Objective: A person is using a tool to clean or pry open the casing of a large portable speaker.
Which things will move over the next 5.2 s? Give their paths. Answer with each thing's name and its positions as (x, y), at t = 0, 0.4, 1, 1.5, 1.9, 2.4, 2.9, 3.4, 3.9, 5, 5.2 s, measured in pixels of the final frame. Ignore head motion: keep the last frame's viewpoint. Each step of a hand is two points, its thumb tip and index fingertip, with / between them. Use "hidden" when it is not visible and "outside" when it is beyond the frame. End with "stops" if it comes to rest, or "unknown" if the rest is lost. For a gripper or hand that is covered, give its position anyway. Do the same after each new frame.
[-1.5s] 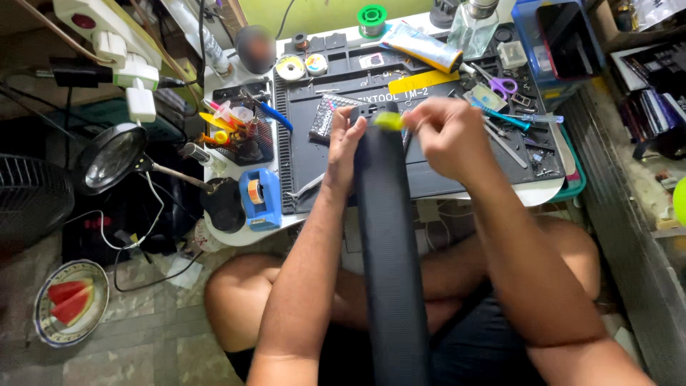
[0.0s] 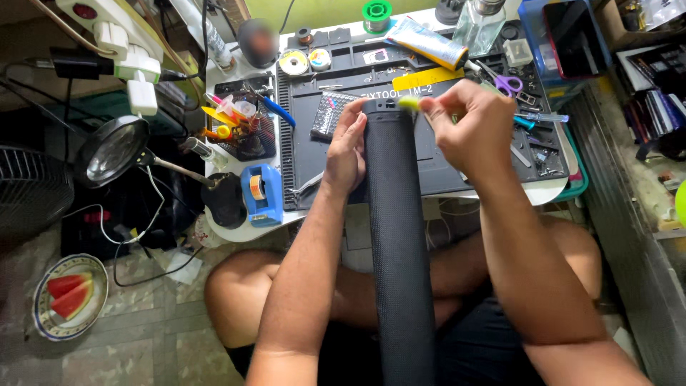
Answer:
long black portable speaker: (400, 241) (400, 241) (402, 240) (403, 243) (391, 242) (386, 242) (387, 241) stops
yellow toothbrush: (439, 109) (430, 117) (403, 135) (415, 127) (460, 113) (418, 158) (415, 157) (403, 188) (395, 184) (396, 204) (446, 144)
left hand: (360, 116)/(371, 99) (357, 115)/(368, 99) (359, 109)/(372, 90) (359, 114)/(372, 99) (367, 124)/(362, 103) (344, 115)/(356, 104) (345, 114)/(358, 108) (347, 111)/(361, 105) (350, 115)/(359, 108) (353, 108)/(370, 102) (364, 121)/(362, 108)
right hand: (425, 94)/(433, 109) (414, 116)/(421, 129) (393, 134)/(397, 137) (407, 124)/(406, 131) (448, 109)/(455, 117) (408, 150)/(413, 165) (403, 154)/(405, 164) (390, 190)/(389, 200) (372, 190)/(377, 195) (374, 212)/(376, 215) (423, 147)/(428, 153)

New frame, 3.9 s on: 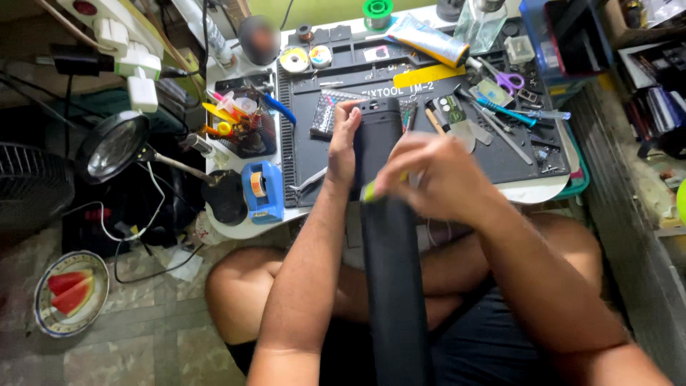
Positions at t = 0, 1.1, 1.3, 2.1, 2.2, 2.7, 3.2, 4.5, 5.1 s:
yellow toothbrush: (397, 179) (397, 199) (448, 139) (446, 126) (440, 144) (428, 174) (404, 179) (433, 122) (407, 145)
left hand: (350, 110)/(359, 103) (354, 103)/(370, 97) (365, 116)/(362, 103) (354, 117)/(359, 106) (357, 119)/(360, 108) (370, 119)/(360, 109) (350, 108)/(347, 92) (360, 115)/(360, 110) (342, 101)/(362, 110)
right hand: (373, 186)/(378, 191) (375, 207)/(377, 210) (424, 142)/(429, 148) (426, 127)/(429, 132) (419, 142)/(421, 149) (391, 187)/(407, 167) (367, 189)/(387, 172) (426, 122)/(418, 125) (384, 154)/(382, 145)

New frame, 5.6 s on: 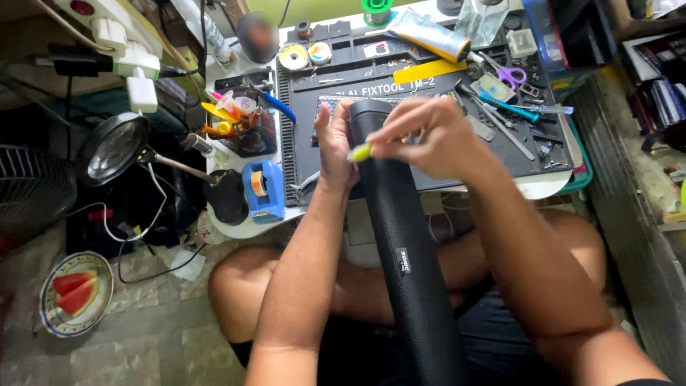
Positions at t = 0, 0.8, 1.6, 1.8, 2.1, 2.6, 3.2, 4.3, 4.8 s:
long black portable speaker: (401, 240) (405, 240) (398, 243) (394, 241) (402, 243) (393, 245) (394, 245) (389, 245) (387, 246)
yellow toothbrush: (390, 143) (390, 125) (412, 146) (438, 109) (433, 119) (428, 123) (426, 147) (430, 135) (433, 118)
left hand: (323, 106)/(358, 115) (328, 103)/(370, 112) (357, 130)/(362, 115) (347, 126)/(353, 107) (356, 124)/(362, 96) (360, 134)/(370, 101) (375, 122)/(368, 110) (367, 125)/(360, 106) (360, 127)/(354, 109)
right hand: (370, 152)/(367, 140) (377, 130)/(373, 130) (386, 144)/(389, 146) (414, 102)/(417, 97) (420, 107)/(409, 107) (420, 98)/(410, 126) (414, 148)/(412, 156) (405, 133)/(409, 134) (417, 111)/(422, 115)

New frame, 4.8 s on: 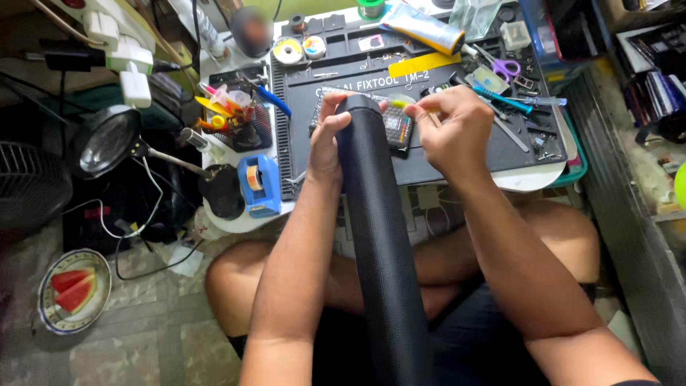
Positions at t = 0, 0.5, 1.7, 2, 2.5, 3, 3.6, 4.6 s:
long black portable speaker: (382, 238) (386, 238) (395, 231) (395, 234) (395, 231) (390, 224) (386, 233) (397, 230)
yellow toothbrush: (426, 110) (408, 165) (425, 194) (418, 183) (422, 130) (408, 155) (428, 194) (415, 165)
left hand: (353, 120)/(347, 102) (366, 116)/(362, 92) (355, 113)/(358, 95) (356, 109)/(359, 88) (353, 106)/(359, 93) (354, 103)/(365, 91) (352, 105)/(358, 108) (348, 99)/(365, 96)
right hand: (410, 103)/(415, 108) (367, 182)/(397, 149) (408, 206)/(408, 211) (398, 192)/(398, 201) (400, 132)/(410, 128) (380, 176)/(378, 150) (413, 209)/(408, 202) (396, 165)/(396, 159)

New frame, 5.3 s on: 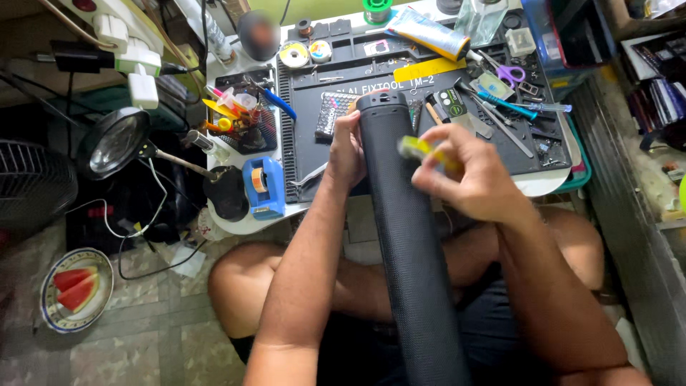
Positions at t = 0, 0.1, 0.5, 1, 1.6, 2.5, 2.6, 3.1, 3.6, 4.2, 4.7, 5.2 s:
long black portable speaker: (406, 236) (410, 238) (412, 236) (410, 235) (411, 236) (391, 230) (391, 232) (399, 237) (407, 235) stops
yellow toothbrush: (437, 157) (443, 143) (445, 121) (416, 166) (438, 99) (407, 157) (408, 162) (419, 186) (422, 150) (410, 135) (427, 112) (444, 94)
left hand: (357, 100)/(380, 90) (358, 106)/(377, 97) (363, 104)/(382, 105) (355, 101)/(379, 102) (356, 99)/(379, 104) (356, 101)/(372, 90) (358, 108)/(371, 110) (348, 103)/(369, 109) (356, 103)/(371, 109) (342, 96)/(381, 101) (343, 96)/(381, 104) (340, 101)/(375, 109)
right hand: (418, 179)/(422, 142) (441, 137)/(421, 129) (432, 125)/(430, 122) (388, 175)/(393, 174) (421, 97)/(420, 96) (373, 175)/(371, 148) (382, 178)/(376, 150) (401, 198)/(397, 199) (403, 156)/(400, 160) (393, 143)/(389, 136) (400, 113)/(404, 111) (422, 96)/(419, 91)

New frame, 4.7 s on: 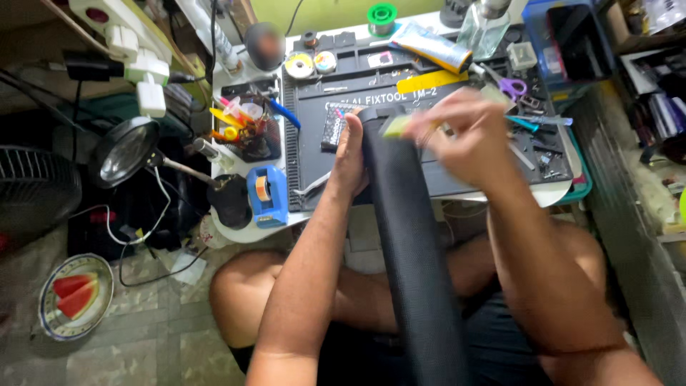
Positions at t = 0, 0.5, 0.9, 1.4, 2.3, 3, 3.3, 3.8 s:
long black portable speaker: (413, 244) (411, 245) (413, 245) (398, 243) (406, 246) stops
yellow toothbrush: (431, 124) (448, 107) (418, 154) (425, 142) (430, 146) (438, 121) (444, 119) (423, 148)
left hand: (349, 107)/(385, 116) (346, 112)/(379, 120) (346, 112)/(380, 113) (360, 114)/(369, 124) (349, 110)/(386, 106) (354, 110)/(385, 114) (346, 110)/(382, 110) (358, 112)/(375, 112)
right hand: (404, 124)/(409, 123) (426, 108)/(424, 104) (372, 190)/(402, 135) (432, 128)/(404, 127) (421, 141)/(410, 153) (433, 122)/(421, 129) (430, 114)/(430, 117) (432, 138)/(413, 145)

